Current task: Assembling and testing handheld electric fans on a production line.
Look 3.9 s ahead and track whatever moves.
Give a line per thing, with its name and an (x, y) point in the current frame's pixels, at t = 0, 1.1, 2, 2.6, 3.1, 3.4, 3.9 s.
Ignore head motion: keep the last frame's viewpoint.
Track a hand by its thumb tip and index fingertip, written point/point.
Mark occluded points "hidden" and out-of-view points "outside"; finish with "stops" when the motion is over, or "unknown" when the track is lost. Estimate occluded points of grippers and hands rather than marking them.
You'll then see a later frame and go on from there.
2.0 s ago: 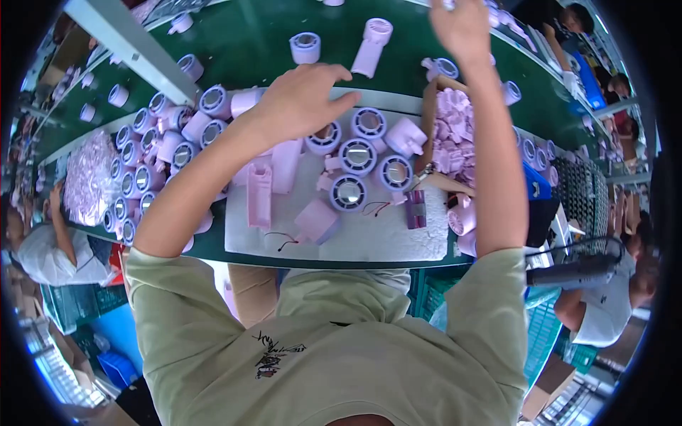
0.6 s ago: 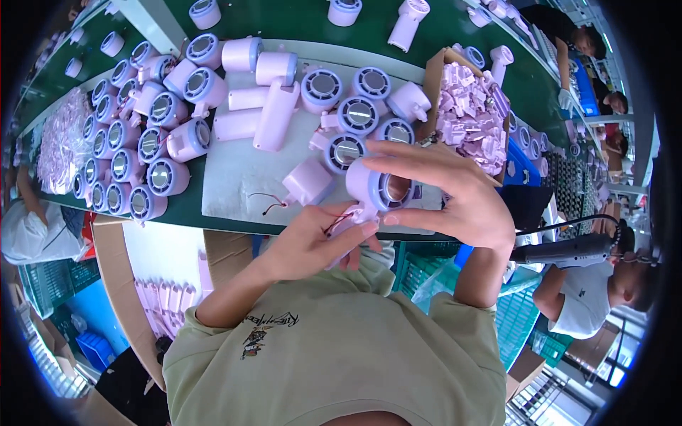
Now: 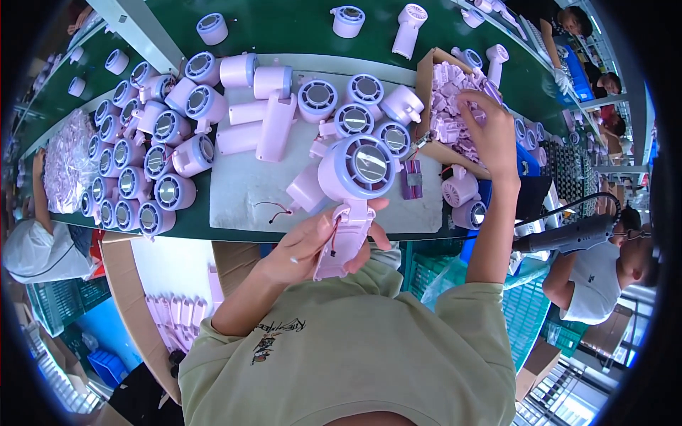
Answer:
lilac fan head with blue grille: (357, 168) (366, 156) (378, 207) (449, 211) (448, 231) (454, 230) (455, 219)
pink fan handle shell: (343, 243) (379, 224) (391, 256) (413, 260) (408, 280) (405, 284) (419, 280)
black electric screwdriver: (567, 235) (567, 235) (567, 235) (574, 241) (570, 299) (564, 306) (540, 298)
left hand: (326, 214)/(382, 200) (382, 225)/(384, 189) (374, 250)/(392, 208) (386, 221)/(398, 225) (400, 245)/(410, 248) (412, 245)/(422, 258) (449, 240)/(450, 256)
right hand: (462, 111)/(462, 95) (381, 218)/(390, 192) (377, 248)/(355, 249) (552, 233)/(581, 252) (570, 276)/(574, 278) (565, 287)/(568, 284) (559, 324)/(564, 304)

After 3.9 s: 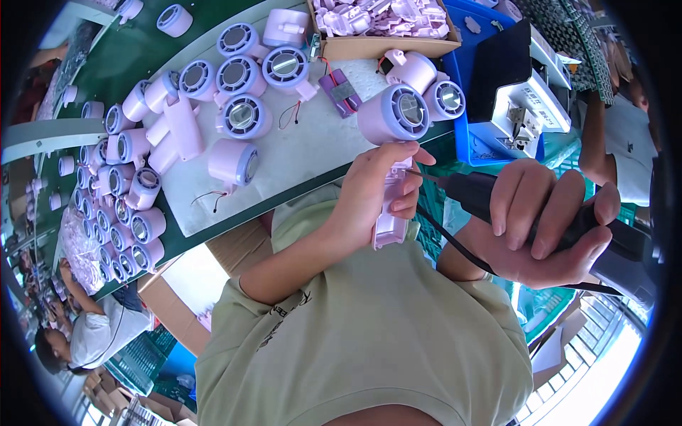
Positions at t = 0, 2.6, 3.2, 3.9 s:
lilac fan head with blue grille: (394, 115) outside stops
pink fan handle shell: (392, 208) outside stops
black electric screwdriver: (554, 218) (601, 93) stops
lilac fan head with blue grille: hidden outside outside (174, 131)
pink fan handle shell: (183, 128) (175, 127) (175, 192) (244, 209)
left hand: (408, 144)/(427, 163) (192, 136)/(160, 110) (192, 181)/(173, 166) (251, 193)/(263, 168)
right hand: (608, 251)/(609, 214) outside outside (224, 141)/(148, 129)

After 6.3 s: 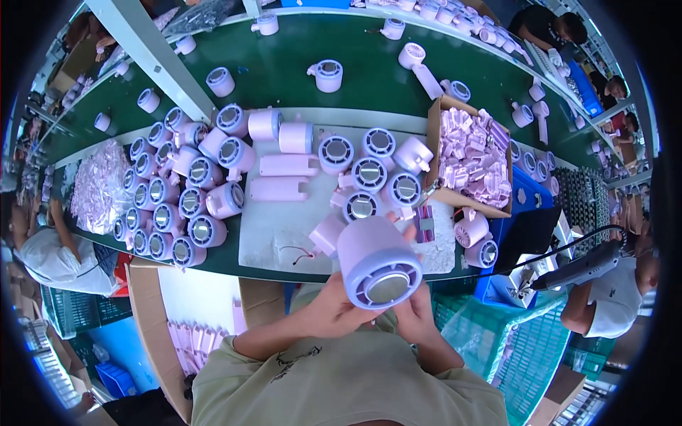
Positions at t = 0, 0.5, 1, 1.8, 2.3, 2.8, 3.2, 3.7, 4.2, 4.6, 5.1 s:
black electric screwdriver: (581, 267) (581, 267) (587, 304) (568, 339) (570, 327) (535, 344) (528, 334) (524, 334) (574, 306) (576, 274) (576, 274)
lilac fan head with blue grille: (378, 262) (327, 235) (410, 264) (441, 270) (451, 283) (469, 256) (462, 257) (460, 257) (436, 104) (374, 50) (417, 58)
pink fan handle shell: (372, 274) (368, 279) (395, 317) (406, 324) (415, 333) (434, 316) (428, 318) (431, 321) (425, 175) (368, 71) (400, 77)
left hand: (380, 296)/(395, 266) (351, 264)/(366, 236) (401, 285)/(414, 285) (428, 292)/(433, 302) (442, 305)/(435, 318) (459, 275)/(458, 294) (453, 277)/(456, 290) (452, 279)/(454, 291) (444, 131)/(427, 153) (371, 57)/(352, 59) (375, 88)/(361, 72)
right hand: (400, 283)/(395, 288) (482, 273)/(512, 268) (576, 291)/(595, 296) (582, 316)/(564, 327) (585, 310)/(569, 315) (574, 372)/(576, 349) (563, 362)/(560, 335) (557, 365)/(553, 335) (574, 305)/(575, 291) (564, 313)/(578, 317) (425, 1)/outside

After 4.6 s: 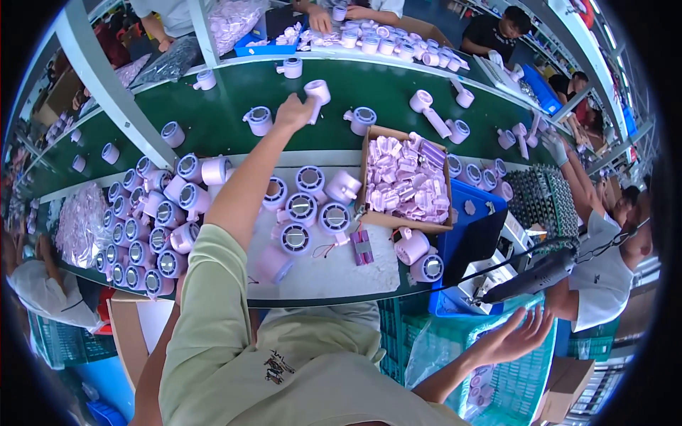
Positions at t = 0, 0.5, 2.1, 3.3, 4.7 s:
lilac fan head with blue grille: (317, 92) (392, 132) stops
pink fan handle shell: (313, 112) (378, 149) stops
lilac fan head with blue grille: hidden hidden (428, 58) (337, 279) (330, 291)
pink fan handle shell: hidden hidden (237, 224) (247, 236) (309, 326)
left hand: (314, 99)/(300, 102) (292, 131)/(284, 118) (227, 236)/(230, 215) (251, 227)/(232, 211) (325, 321)/(331, 326)
right hand: (524, 311)/(543, 312) (346, 42)/(365, 30) (440, 68)/(447, 57) (329, 295)/(325, 258) (350, 307)/(325, 273)

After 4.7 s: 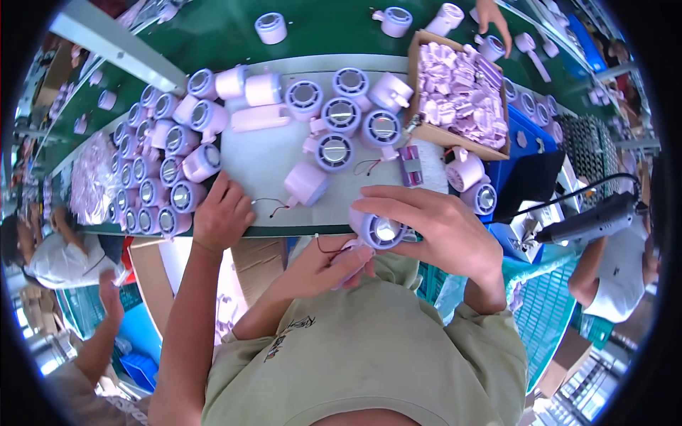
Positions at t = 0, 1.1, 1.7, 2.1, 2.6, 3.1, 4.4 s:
black electric screwdriver: (589, 222) (589, 222) (589, 222) (589, 222) (589, 222) (589, 222) (594, 307)
lilac fan head with blue grille: (378, 224) (347, 159) (346, 148) (350, 157) (345, 166) (340, 201) (319, 212)
pink fan handle shell: (350, 264) (363, 233) (371, 213) (366, 226) (360, 235) (372, 244) (349, 268)
small pink plastic clip: hidden hidden (364, 188) (357, 201) (355, 209) hidden hidden
left hand: (370, 260)/(374, 265) (356, 231)/(388, 183) (374, 204)/(375, 169) (366, 218)/(368, 187) (362, 230)/(365, 205) (361, 242)/(383, 201) (353, 233)/(356, 237)
right hand: (400, 244)/(375, 202) (487, 106)/(489, 94) (385, 193)/(391, 176) (378, 205)/(375, 188) (374, 214)/(369, 199) (373, 230)/(367, 208) (588, 272)/(606, 274)

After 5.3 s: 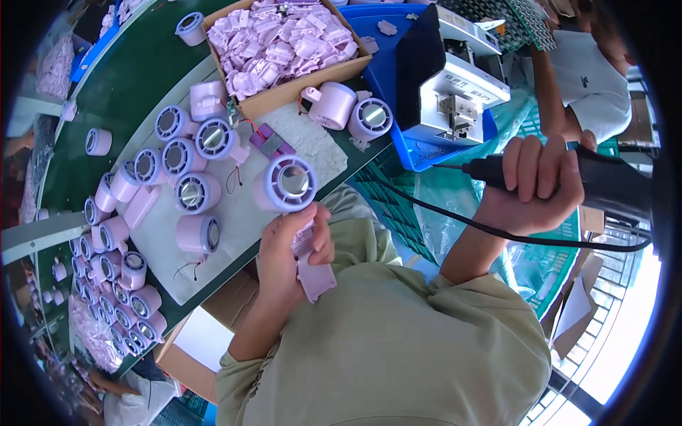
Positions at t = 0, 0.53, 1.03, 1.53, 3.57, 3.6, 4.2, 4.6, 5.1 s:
black electric screwdriver: (570, 179) (431, 232) (415, 244) (528, 168) hidden hidden (521, 63) stops
lilac fan head with blue grille: (286, 183) (297, 164) (305, 166) (190, 158) (162, 19) stops
pink fan handle shell: (313, 264) (333, 252) (343, 256) (229, 249) (189, 22) stops
lilac fan head with blue grille: hidden hidden hidden hidden outside (128, 5) (136, 64) (224, 109) (225, 125)
bunch of pink handle shells: hidden hidden hidden hidden (251, 315) (251, 314) (157, 310) (123, 223) (138, 257)
left hand: (300, 208)/(321, 214) (321, 189)/(343, 200) (323, 191)/(343, 207) (223, 187)/(249, 192) (260, 313)/(247, 318) (260, 312)/(248, 317) (172, 318)/(147, 311) (136, 216)/(119, 219) (169, 263)/(139, 246)
right hand: (570, 159)/(571, 133) (477, 256)/(500, 152) (454, 247)/(466, 197) (549, 159)/(548, 118) outside outside (142, 69)/(125, 28) (241, 124)/(218, 69) (243, 153)/(219, 89)

